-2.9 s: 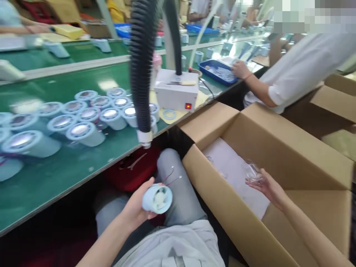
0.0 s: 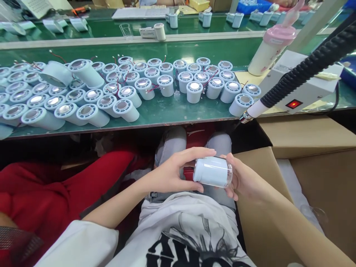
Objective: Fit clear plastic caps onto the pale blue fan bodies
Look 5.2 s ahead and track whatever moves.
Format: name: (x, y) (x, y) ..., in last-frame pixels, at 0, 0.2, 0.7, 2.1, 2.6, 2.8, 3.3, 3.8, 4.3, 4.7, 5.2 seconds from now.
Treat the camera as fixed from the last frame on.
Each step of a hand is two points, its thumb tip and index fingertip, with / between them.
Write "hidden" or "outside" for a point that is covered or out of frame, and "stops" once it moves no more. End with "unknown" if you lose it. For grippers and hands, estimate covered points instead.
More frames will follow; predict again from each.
pale blue fan body: (211, 172) (210, 172) (211, 169) hidden (172, 41) stops
pale blue fan body: (165, 85) (165, 85) (165, 85) (165, 85) (160, 85) (174, 97) (196, 166) (204, 160) (209, 160) (211, 163) (210, 165)
clear plastic cap: (217, 173) (217, 173) (216, 170) hidden (172, 45) stops
clear plastic cap: hidden hidden hidden hidden hidden hidden (217, 149) (217, 156) (220, 155) (220, 157) (219, 160)
left hand: (205, 195)/(217, 155) (204, 195)/(218, 159) (208, 186)/(214, 150) unknown
right hand: (223, 152)/(215, 173) (222, 150)/(212, 179) (220, 188)/(219, 163) unknown

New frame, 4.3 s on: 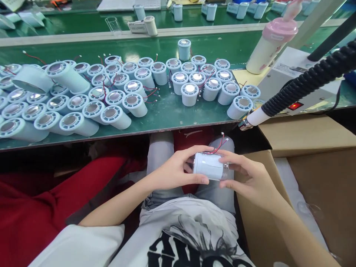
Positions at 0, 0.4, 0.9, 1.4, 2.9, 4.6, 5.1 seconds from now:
pale blue fan body: (208, 166) (210, 170) (209, 172) (210, 175) (211, 179) hidden (174, 37)
pale blue fan body: (135, 105) (135, 105) (135, 105) (135, 105) (135, 105) hidden (124, 100)
clear plastic cap: (219, 168) (220, 171) (219, 175) (219, 177) (218, 181) hidden (174, 40)
left hand: (211, 184)/(214, 151) (209, 193)/(220, 154) (208, 197)/(219, 153) (205, 202)/(221, 157) (205, 203)/(221, 165) unknown
right hand: (219, 184)/(219, 164) (223, 184)/(221, 161) (222, 187)/(223, 165) (222, 191)/(223, 166) (222, 158)/(215, 191) unknown

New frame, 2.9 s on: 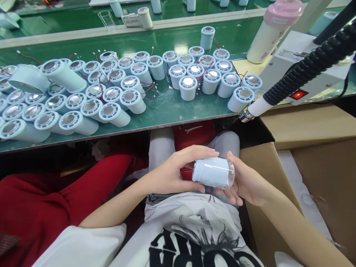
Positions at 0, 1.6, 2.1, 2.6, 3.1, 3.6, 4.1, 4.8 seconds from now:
pale blue fan body: (211, 172) hidden (166, 23) stops
pale blue fan body: (133, 101) hidden (118, 94) (160, 131) (201, 156) (206, 156) (211, 165) (212, 168)
clear plastic cap: (219, 174) hidden (167, 27) stops
clear plastic cap: hidden hidden hidden (251, 166) (218, 159) (214, 156) (221, 166) (220, 169)

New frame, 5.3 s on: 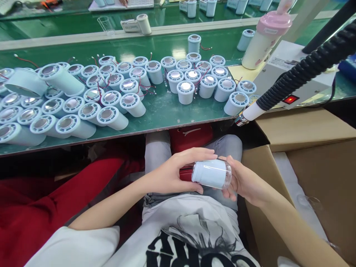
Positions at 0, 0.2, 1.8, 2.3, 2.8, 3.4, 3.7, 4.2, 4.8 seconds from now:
pale blue fan body: (209, 173) (209, 173) hidden (171, 33) stops
pale blue fan body: (132, 105) (132, 105) (132, 105) (132, 105) (166, 128) (207, 155) (212, 156) (212, 159) (213, 163)
clear plastic cap: (217, 174) (216, 174) hidden (171, 35) stops
clear plastic cap: hidden hidden hidden hidden (252, 166) (218, 157) (218, 158) (220, 161) (220, 165)

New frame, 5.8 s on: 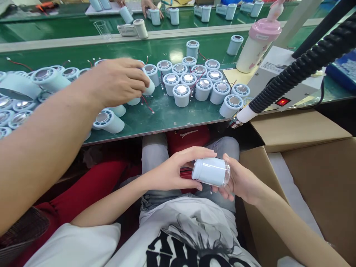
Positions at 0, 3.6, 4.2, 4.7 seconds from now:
pale blue fan body: (210, 171) (165, 44) stops
pale blue fan body: hidden (167, 134) (190, 166) (198, 162)
clear plastic cap: (216, 173) (165, 48) stops
clear plastic cap: hidden (217, 157) (212, 150) (209, 165)
left hand: (204, 193)/(218, 157) (168, 114)/(175, 129) (199, 153)/(202, 159) (203, 180)/(206, 154)
right hand: (217, 152)/(209, 178) (215, 166)/(203, 154) (215, 159)/(204, 152) (211, 160)/(214, 169)

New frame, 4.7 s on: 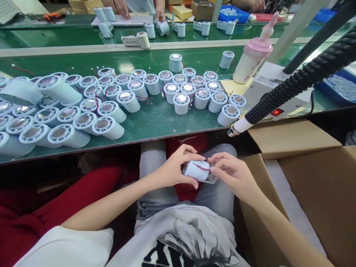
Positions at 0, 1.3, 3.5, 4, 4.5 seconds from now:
pale blue fan body: (197, 170) (205, 175) hidden hidden (222, 56)
clear plastic cap: (208, 173) (212, 177) hidden hidden (221, 59)
left hand: (203, 189)/(206, 162) (203, 199)/(212, 161) unknown
right hand: (210, 168)/(213, 177) (216, 182)/(213, 167) unknown

